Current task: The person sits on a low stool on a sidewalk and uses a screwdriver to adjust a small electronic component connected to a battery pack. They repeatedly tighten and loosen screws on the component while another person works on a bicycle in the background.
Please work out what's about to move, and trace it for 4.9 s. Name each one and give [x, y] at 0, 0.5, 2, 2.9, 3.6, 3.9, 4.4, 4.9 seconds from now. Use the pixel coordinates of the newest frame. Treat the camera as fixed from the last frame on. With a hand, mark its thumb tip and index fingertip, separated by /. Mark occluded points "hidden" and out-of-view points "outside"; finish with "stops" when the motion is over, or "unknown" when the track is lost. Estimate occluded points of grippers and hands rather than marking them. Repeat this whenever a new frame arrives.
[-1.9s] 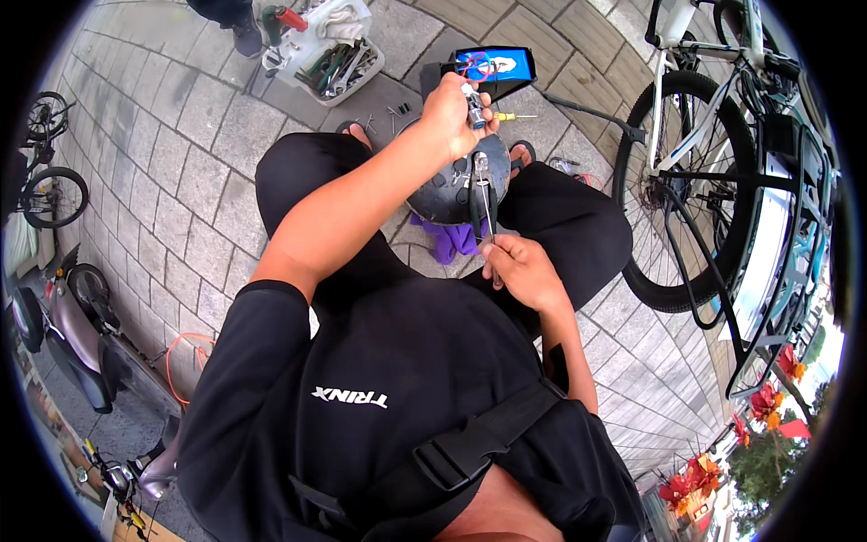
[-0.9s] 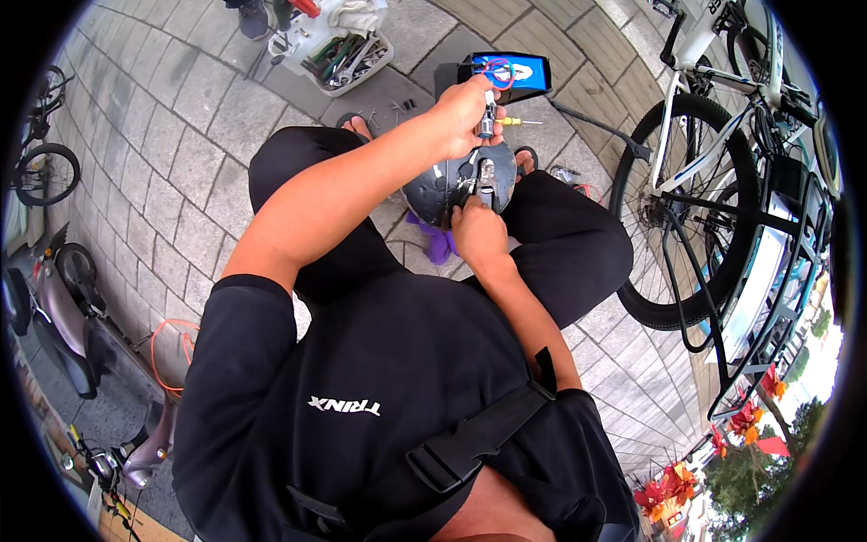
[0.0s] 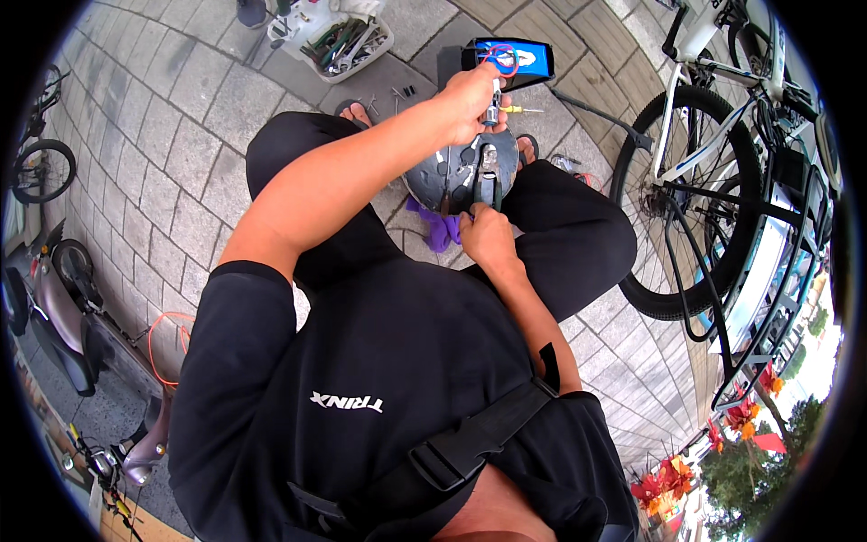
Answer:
silver lock cylinder with red wires: [493, 106] [490, 103] [483, 109] [482, 116] [475, 116] [473, 121] [466, 116] [468, 115]
key with black head: [467, 157] hidden [580, 96] [592, 59] [591, 47] [585, 50] [580, 46] [568, 47]
left hand: [501, 73]/[506, 86] [502, 71]/[502, 86] [500, 115]/[497, 98] [494, 126]/[489, 99] [487, 123]/[484, 95] [477, 123]/[480, 97] stops
right hand: [465, 216]/[475, 219] [459, 157]/[476, 165] [584, 103]/[580, 108] [604, 66]/[593, 63] [589, 55]/[586, 56] [582, 54]/[575, 58] [576, 52]/[566, 53] [565, 52]/[558, 53]

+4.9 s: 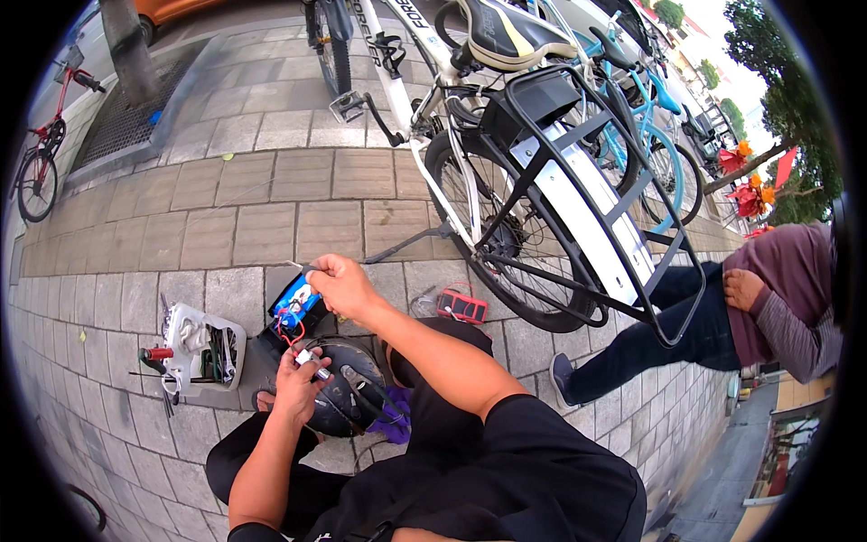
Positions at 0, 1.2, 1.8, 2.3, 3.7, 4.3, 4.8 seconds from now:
silver lock cylinder with red wires: [310, 362] [320, 358] hidden hidden hidden [318, 344] [320, 339]
key with black head: [306, 268] [299, 283] [271, 320] [260, 344] [261, 343] [306, 354] [347, 361]
left hand: [317, 364]/[305, 344] [329, 358]/[318, 343] [325, 345]/[321, 337] [322, 353]/[322, 347] [324, 354]/[322, 347] [295, 323]/[317, 322] [292, 325]/[312, 327]
right hand: [308, 274]/[309, 274] [298, 292]/[297, 286] [277, 328]/[272, 311] [273, 352]/[266, 336] [270, 350]/[266, 334] [297, 305]/[298, 310] [352, 363]/[349, 369]

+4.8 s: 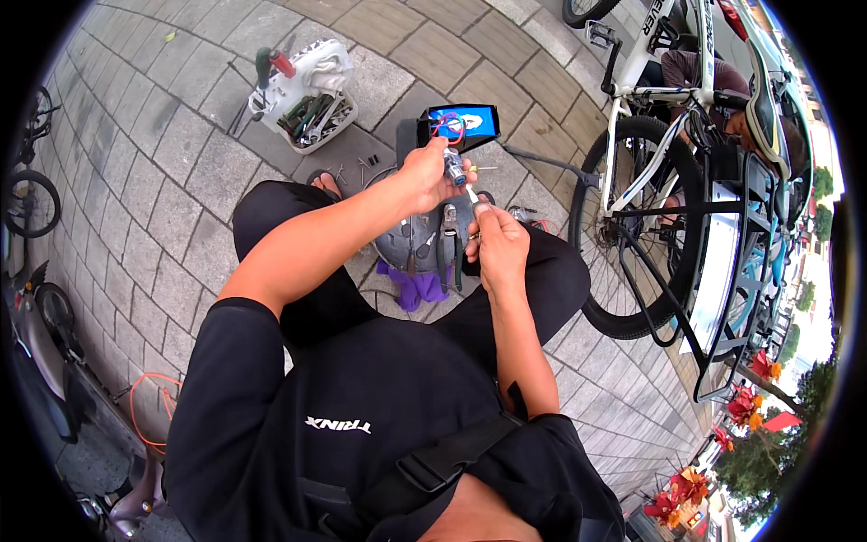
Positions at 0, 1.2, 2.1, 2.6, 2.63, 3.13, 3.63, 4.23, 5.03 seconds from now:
key with black head: [477, 203] [462, 209] [458, 200] stops
right hand: [483, 208]/[470, 211] [472, 200]/[457, 209] [459, 197]/[447, 213] [459, 206]/[446, 216] stops

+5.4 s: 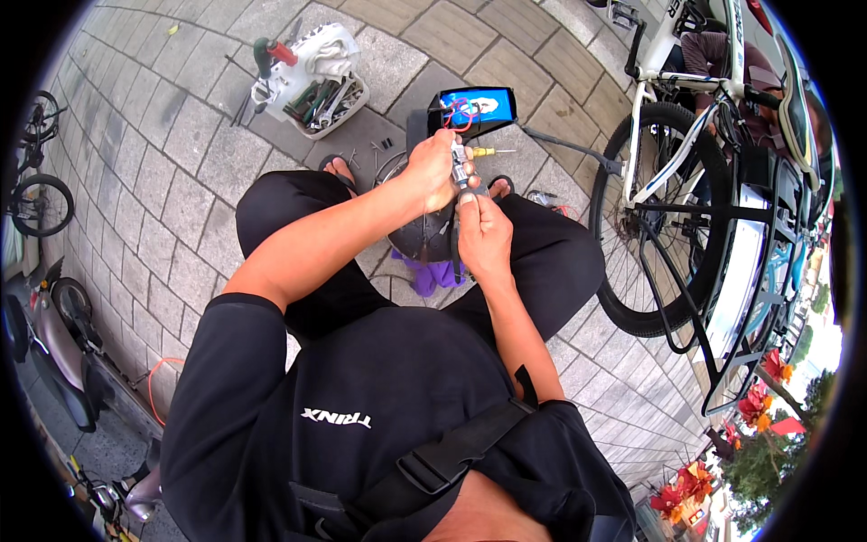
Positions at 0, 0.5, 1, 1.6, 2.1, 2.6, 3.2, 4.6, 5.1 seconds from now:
long thin screwdriver: [454, 248] [454, 248] [454, 248] [454, 248] [454, 248] [454, 248] [454, 248] [491, 260] [486, 231]
key with black head: [469, 195] [471, 197] [471, 198] [463, 199] [462, 197] [464, 196] [465, 222] hidden hidden
left hand: [454, 134]/[460, 141] [455, 135]/[460, 142] [456, 134]/[460, 142] [453, 135]/[457, 145] [451, 135]/[455, 143] [453, 135]/[457, 144] [447, 114]/[460, 130] [454, 125]/[464, 142] [460, 134]/[469, 152]
right hand: [470, 197]/[460, 213] [468, 201]/[457, 215] [473, 199]/[460, 214] [463, 199]/[454, 214] [465, 195]/[453, 213] [465, 195]/[453, 211] [465, 219]/[469, 225] [487, 276]/[478, 285] [490, 250]/[475, 255]

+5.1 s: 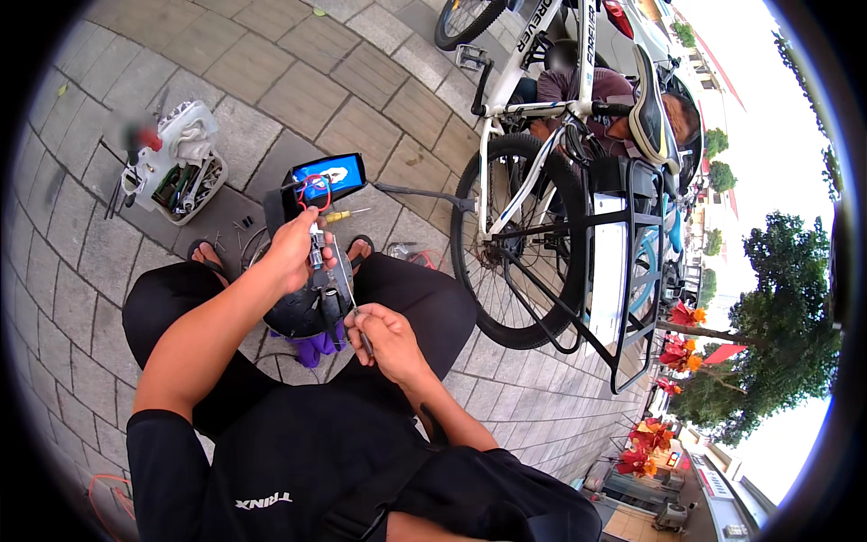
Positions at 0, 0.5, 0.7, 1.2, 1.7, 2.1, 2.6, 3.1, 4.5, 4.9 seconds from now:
silver lock cylinder with red wires: [317, 248] [319, 252] [320, 251] [320, 250] [316, 244] [312, 244] [316, 253] [316, 253] [322, 268] [313, 281]
long thin screwdriver: [352, 301] [338, 266] [335, 255] [339, 259] [344, 268] [346, 275] [344, 272] [342, 273] [340, 123] [311, 138]
left hand: [314, 208]/[325, 224] [316, 212]/[325, 229] [317, 210]/[325, 228] [316, 210]/[325, 229] [316, 204]/[324, 221] [318, 206]/[322, 222] [322, 218]/[325, 230] [322, 216]/[324, 227] [325, 231]/[328, 240] [314, 238]/[321, 245]
right hand: [360, 316]/[347, 324] [345, 287]/[336, 302] [343, 276]/[334, 292] [345, 275]/[336, 293] [351, 290]/[341, 308] [354, 301]/[346, 318] [352, 298]/[343, 315] [349, 299]/[342, 316] [340, 151]/[332, 173] [310, 172]/[319, 173]

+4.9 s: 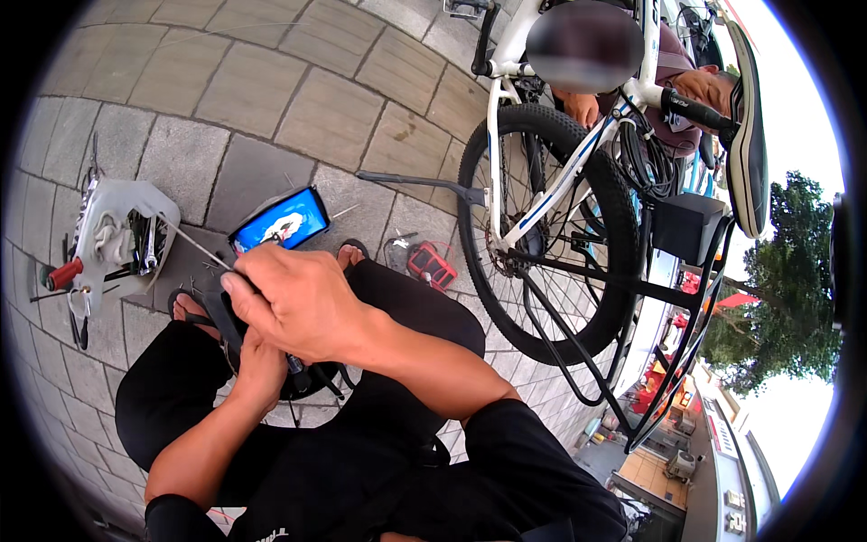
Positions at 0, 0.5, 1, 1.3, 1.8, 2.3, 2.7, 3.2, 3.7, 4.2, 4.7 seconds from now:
long thin screwdriver: [210, 255] [200, 236] [194, 236] [191, 239] [194, 235] [194, 238] [195, 244] [190, 260] stops
left hand: [282, 312]/[294, 308] [289, 307]/[303, 306] [289, 297]/[305, 302] [290, 300]/[305, 306] [293, 301]/[303, 303] [284, 312]/[287, 305] [281, 311]/[283, 301] [275, 307]/[278, 296] stops
right hand: [234, 287]/[249, 276] [228, 269]/[246, 261] [224, 269]/[241, 261] [221, 269]/[241, 263] [222, 266]/[244, 263] [222, 276]/[238, 266] [222, 281]/[242, 274] [223, 293]/[240, 284] stops

